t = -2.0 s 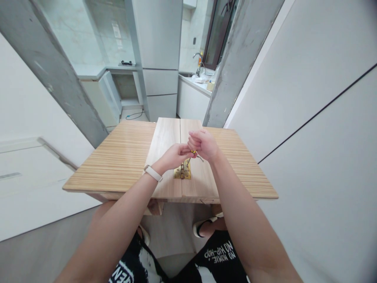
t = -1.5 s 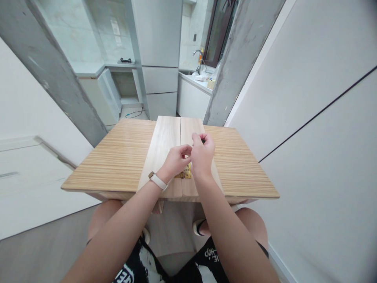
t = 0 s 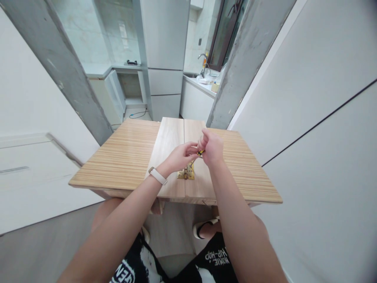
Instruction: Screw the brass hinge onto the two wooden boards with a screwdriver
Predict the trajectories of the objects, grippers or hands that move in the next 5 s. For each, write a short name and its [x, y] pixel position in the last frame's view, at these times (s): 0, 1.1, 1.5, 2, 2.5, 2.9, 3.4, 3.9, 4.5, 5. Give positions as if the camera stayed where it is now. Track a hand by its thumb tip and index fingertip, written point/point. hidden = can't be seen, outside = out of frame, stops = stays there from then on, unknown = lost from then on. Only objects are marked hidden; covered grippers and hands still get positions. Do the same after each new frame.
left hand: [199, 158]/[202, 149] [199, 156]/[202, 146] [201, 157]/[200, 152] [199, 156]/[196, 149] [198, 156]/[195, 149] [199, 158]/[198, 147] [200, 156]/[199, 150] [201, 158]/[202, 153] [198, 160]/[199, 156] [202, 158]/[202, 157]
right hand: [201, 128]/[209, 142] [195, 132]/[207, 145] [196, 133]/[199, 139] [195, 128]/[204, 143] [193, 131]/[195, 139] [194, 128]/[201, 145] [199, 132]/[199, 137] [197, 129]/[205, 146] [200, 133]/[201, 146] [199, 131]/[201, 145]

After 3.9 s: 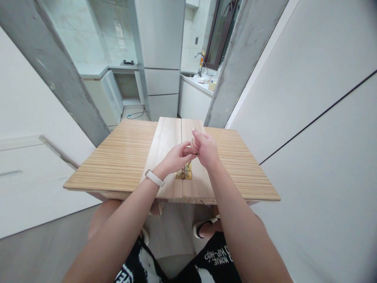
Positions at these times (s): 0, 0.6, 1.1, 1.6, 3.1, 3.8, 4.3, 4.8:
yellow and black screwdriver: [195, 154] [196, 153] [197, 152] hidden [196, 151] [197, 152] [230, 158] [260, 193]
small metal screw: hidden hidden [189, 166] hidden hidden [191, 163] [191, 162] [198, 153]
left hand: [198, 158]/[199, 153] [195, 160]/[196, 156] [199, 158]/[200, 157] [195, 161]/[194, 157] [195, 159]/[195, 159] [188, 165]/[191, 165] [192, 158]/[192, 161] [198, 150]/[197, 151]

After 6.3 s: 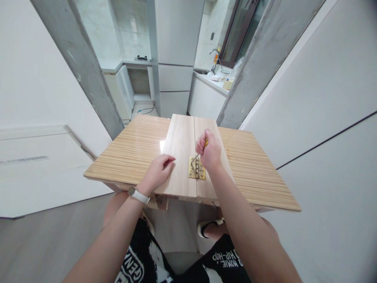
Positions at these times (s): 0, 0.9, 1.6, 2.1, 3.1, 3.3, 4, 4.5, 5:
left hand: [173, 162]/[176, 162] [186, 160]/[187, 155] [196, 156]/[199, 154] [199, 156]/[201, 151] [193, 156]/[195, 157] [195, 158]/[194, 156] [195, 152]/[196, 142] [194, 154]/[195, 143] [199, 152]/[197, 146]
right hand: [205, 129]/[204, 145] [192, 130]/[204, 143] [200, 129]/[200, 143] [193, 129]/[205, 144] [196, 127]/[199, 144] [193, 126]/[197, 144] [191, 128]/[194, 138] [192, 127]/[195, 141] [189, 126]/[195, 142]

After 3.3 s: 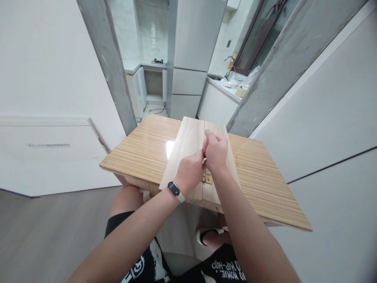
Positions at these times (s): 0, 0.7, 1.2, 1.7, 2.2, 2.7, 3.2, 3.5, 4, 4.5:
left hand: [205, 161]/[204, 159] [206, 155]/[207, 146] [204, 157]/[206, 146] [209, 156]/[208, 150] [205, 158]/[206, 156] [210, 156]/[212, 157] [204, 159]/[206, 157] [210, 158]/[210, 150] [208, 156]/[208, 154] [210, 158]/[209, 149]
right hand: [206, 130]/[209, 147] [205, 131]/[207, 141] [206, 131]/[207, 145] [203, 129]/[207, 145] [208, 130]/[210, 145] [206, 128]/[213, 144] [207, 131]/[210, 145] [202, 126]/[211, 145] [205, 132]/[207, 136] [203, 127]/[209, 146]

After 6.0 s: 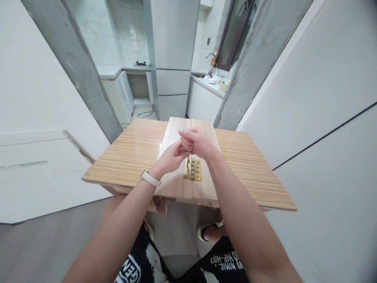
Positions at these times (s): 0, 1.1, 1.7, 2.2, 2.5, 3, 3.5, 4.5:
right hand: [177, 131]/[192, 144] [181, 129]/[192, 143] [192, 142]/[189, 139] [192, 142]/[184, 138] [187, 139]/[192, 143] [193, 141]/[185, 137] [195, 139]/[185, 140] [191, 142]/[187, 139]

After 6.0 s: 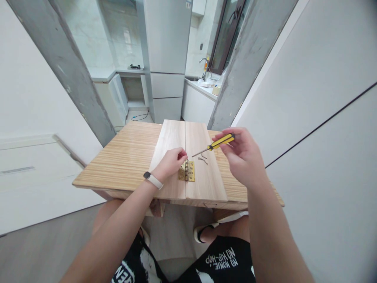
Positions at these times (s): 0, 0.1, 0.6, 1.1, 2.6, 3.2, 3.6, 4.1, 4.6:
yellow and black screwdriver: [214, 145] [226, 150] [246, 168] [208, 154] [196, 154] [196, 151] [200, 146] [198, 149] [197, 148]
small metal screw: [187, 160] [192, 158] [200, 155] [198, 155] hidden hidden hidden hidden hidden
left hand: [187, 157]/[187, 159] [192, 155]/[192, 156] [198, 153]/[197, 153] [177, 157]/[177, 157] [174, 167]/[175, 164] [194, 154]/[195, 151] [200, 151]/[204, 150] stops
right hand: [221, 145]/[222, 135] [234, 151]/[239, 141] [255, 168]/[261, 161] [213, 153]/[214, 146] [203, 132]/[198, 144] [196, 133]/[196, 145] [196, 139]/[201, 140] [201, 143]/[201, 147] [201, 147]/[196, 145]

